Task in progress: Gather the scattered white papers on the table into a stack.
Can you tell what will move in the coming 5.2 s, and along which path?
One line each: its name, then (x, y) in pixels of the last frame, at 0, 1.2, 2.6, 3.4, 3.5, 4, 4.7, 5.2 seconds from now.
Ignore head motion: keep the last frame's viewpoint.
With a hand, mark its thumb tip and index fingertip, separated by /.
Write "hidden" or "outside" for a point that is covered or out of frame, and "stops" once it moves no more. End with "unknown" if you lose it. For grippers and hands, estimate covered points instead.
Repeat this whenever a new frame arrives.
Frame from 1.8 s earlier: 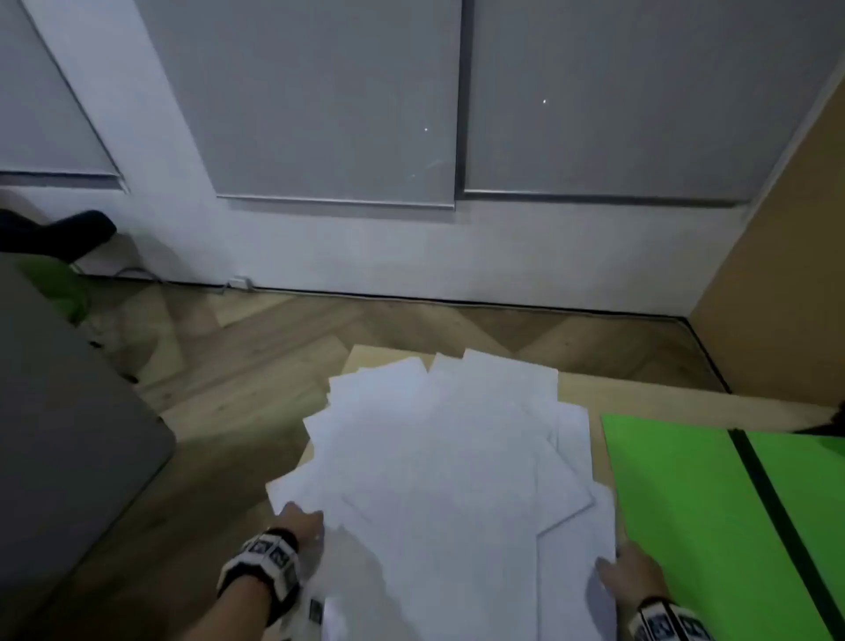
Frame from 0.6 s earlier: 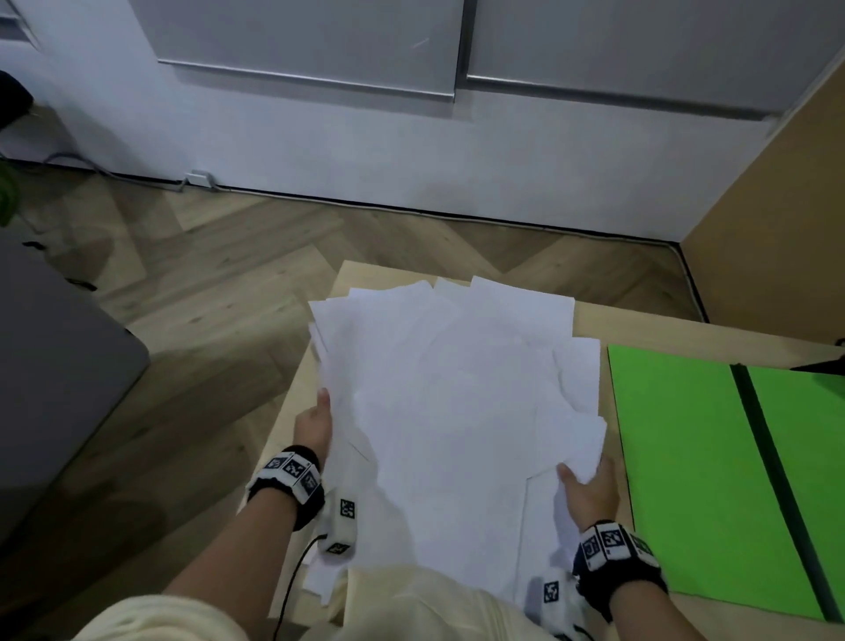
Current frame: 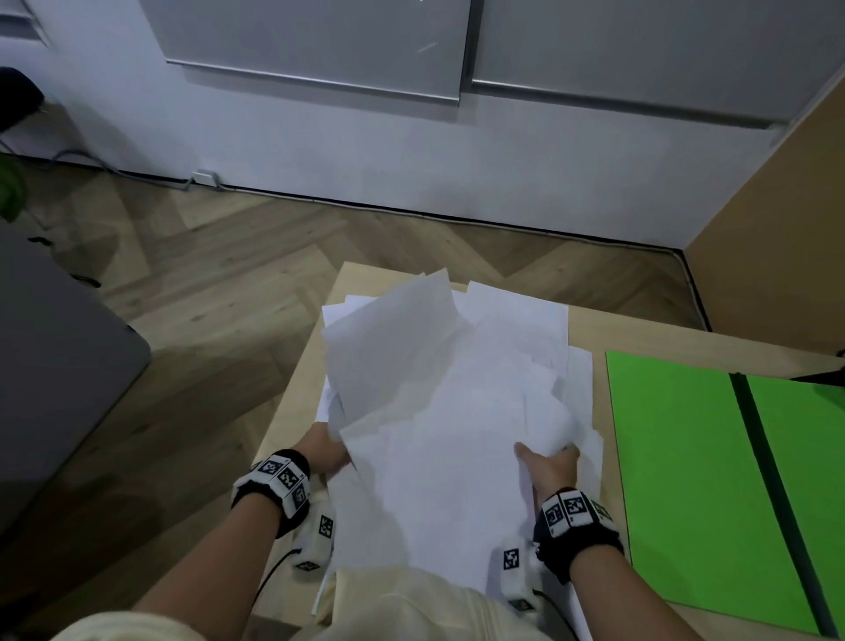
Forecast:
stack of white papers: (449, 436) (441, 435) (430, 426) (433, 431) (433, 430) (429, 432) (446, 409) (439, 439)
left hand: (354, 455)/(347, 454) (357, 401)/(343, 411) (356, 438)/(343, 443) (344, 418)/(331, 423) (354, 415)/(330, 420) (362, 394)/(338, 386) (376, 421)/(381, 398) (389, 422)/(371, 425)
right hand: (520, 448)/(558, 448) (552, 453)/(570, 453) (523, 414)/(519, 411) (533, 440)/(569, 436) (529, 441)/(544, 436) (516, 453)/(503, 435) (513, 425)/(508, 415) (474, 447)/(500, 434)

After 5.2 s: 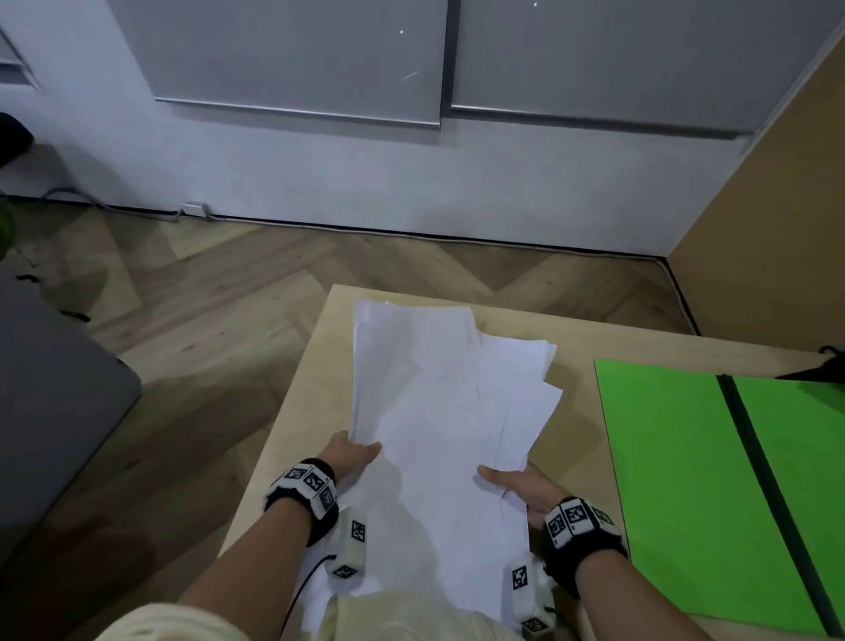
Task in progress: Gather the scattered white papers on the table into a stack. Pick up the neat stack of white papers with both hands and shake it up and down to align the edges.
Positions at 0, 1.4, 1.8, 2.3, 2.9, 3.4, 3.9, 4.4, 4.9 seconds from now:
stack of white papers: (433, 456) (487, 221) (463, 325) (469, 337) (476, 337) (478, 342) (480, 351) (478, 338) (472, 352)
left hand: (382, 442)/(365, 446) (414, 306)/(407, 273) (409, 345)/(402, 309) (400, 341)/(404, 301) (398, 222)/(381, 236) (442, 314)/(423, 285) (444, 309)/(428, 291) (420, 263)/(407, 265) (422, 241)/(388, 252)
right hand: (468, 462)/(494, 448) (551, 318)/(567, 305) (517, 358)/(525, 345) (533, 350)/(537, 332) (528, 332)/(527, 310) (543, 317)/(544, 317) (573, 267)/(571, 276) (527, 333)/(566, 290) (517, 344)/(521, 331)

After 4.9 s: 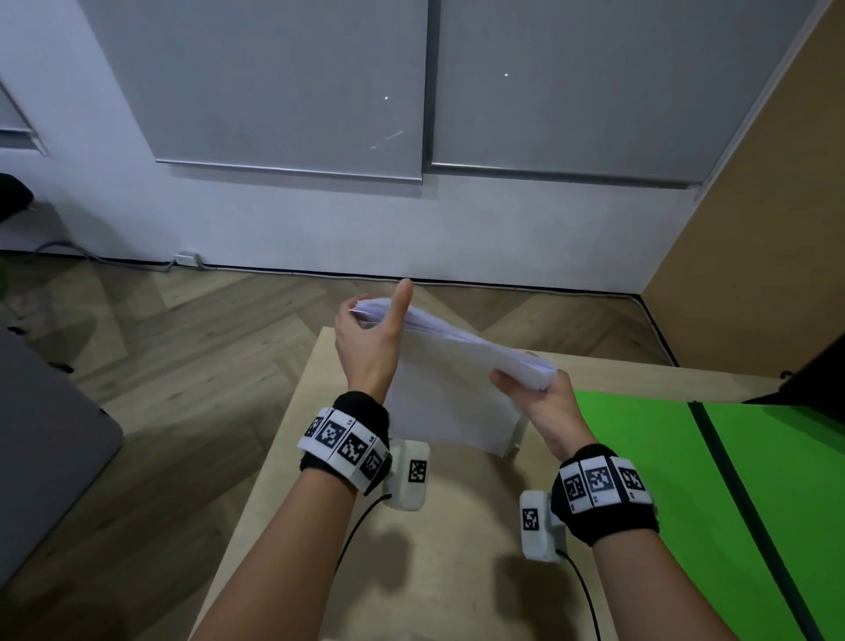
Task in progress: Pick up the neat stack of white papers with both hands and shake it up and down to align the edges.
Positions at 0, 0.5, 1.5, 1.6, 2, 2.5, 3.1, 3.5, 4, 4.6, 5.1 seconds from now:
stack of white papers: (452, 383) (466, 366) (467, 389) (461, 390) (426, 371) (436, 357) (442, 394) (444, 410) (444, 416) (454, 413) (444, 419)
left hand: (403, 284)/(373, 295) (402, 296)/(405, 293) (429, 331)/(430, 313) (410, 331)/(411, 323) (322, 330)/(324, 334) (351, 380)/(345, 364) (366, 401)/(366, 382) (368, 379)/(361, 381) (360, 355)/(352, 369) (399, 385)/(373, 385) (362, 376)/(358, 390)
right hand: (493, 374)/(496, 363) (530, 338)/(535, 341) (500, 333)/(516, 354) (507, 349)/(511, 355) (540, 372)/(548, 375) (528, 385)/(527, 377) (521, 400)/(526, 393) (536, 376)/(532, 392) (548, 377)/(545, 381) (527, 397)/(529, 397) (542, 387)/(527, 400)

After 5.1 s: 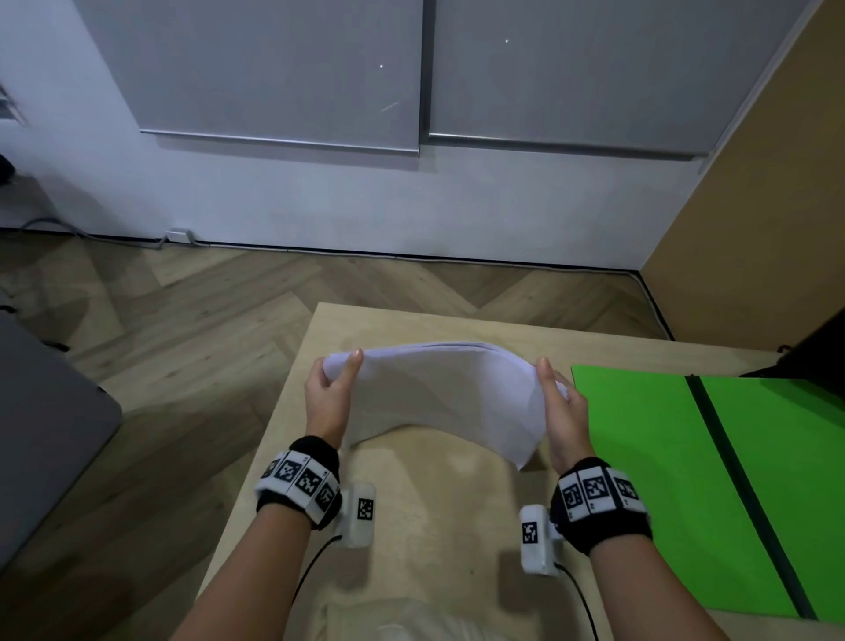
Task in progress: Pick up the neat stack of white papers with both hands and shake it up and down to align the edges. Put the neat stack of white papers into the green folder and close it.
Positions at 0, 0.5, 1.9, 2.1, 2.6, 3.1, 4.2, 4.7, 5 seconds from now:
stack of white papers: (442, 393) (441, 388) (448, 362) (448, 358) (448, 346) (447, 366) (436, 370) (499, 449) (615, 487)
left hand: (358, 350)/(355, 364) (362, 335)/(354, 347) (395, 290)/(408, 310) (397, 278)/(387, 319) (396, 267)/(404, 300) (425, 344)/(419, 325) (402, 382)/(397, 371) (461, 423)/(453, 420) (528, 475)/(535, 473)
right hand: (541, 360)/(526, 373) (517, 385)/(532, 388) (524, 301)/(498, 319) (537, 295)/(505, 314) (531, 291)/(511, 307) (486, 332)/(501, 326) (471, 376)/(479, 364) (528, 445)/(540, 440) (657, 487)/(671, 487)

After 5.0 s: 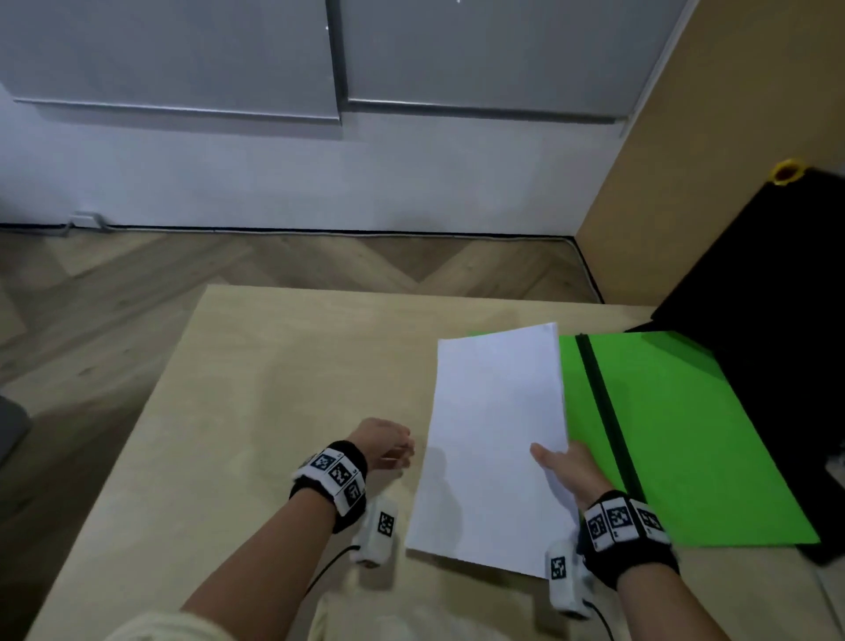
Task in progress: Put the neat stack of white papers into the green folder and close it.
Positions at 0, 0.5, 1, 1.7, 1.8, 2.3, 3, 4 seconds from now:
stack of white papers: (492, 447) (609, 459) (606, 458) (489, 424) (474, 424) (463, 426) (487, 432) hidden
green folder with black spine: (614, 430) (624, 430) (582, 434) (425, 422) (413, 422) (402, 418) (440, 429) (480, 432)
left hand: (404, 444)/(410, 441) (480, 441)/(469, 432) (445, 418)/(440, 405) (281, 399)/(279, 380) (268, 401)/(266, 382) (265, 395)/(274, 381) (416, 391)/(420, 393) (414, 459)/(403, 453)
right hand: (526, 442)/(547, 441) (647, 472)/(673, 482) (642, 465)/(656, 468) (529, 417)/(546, 411) (516, 418)/(529, 414) (503, 421)/(511, 411) (451, 356)/(445, 370) (536, 465)/(537, 451)

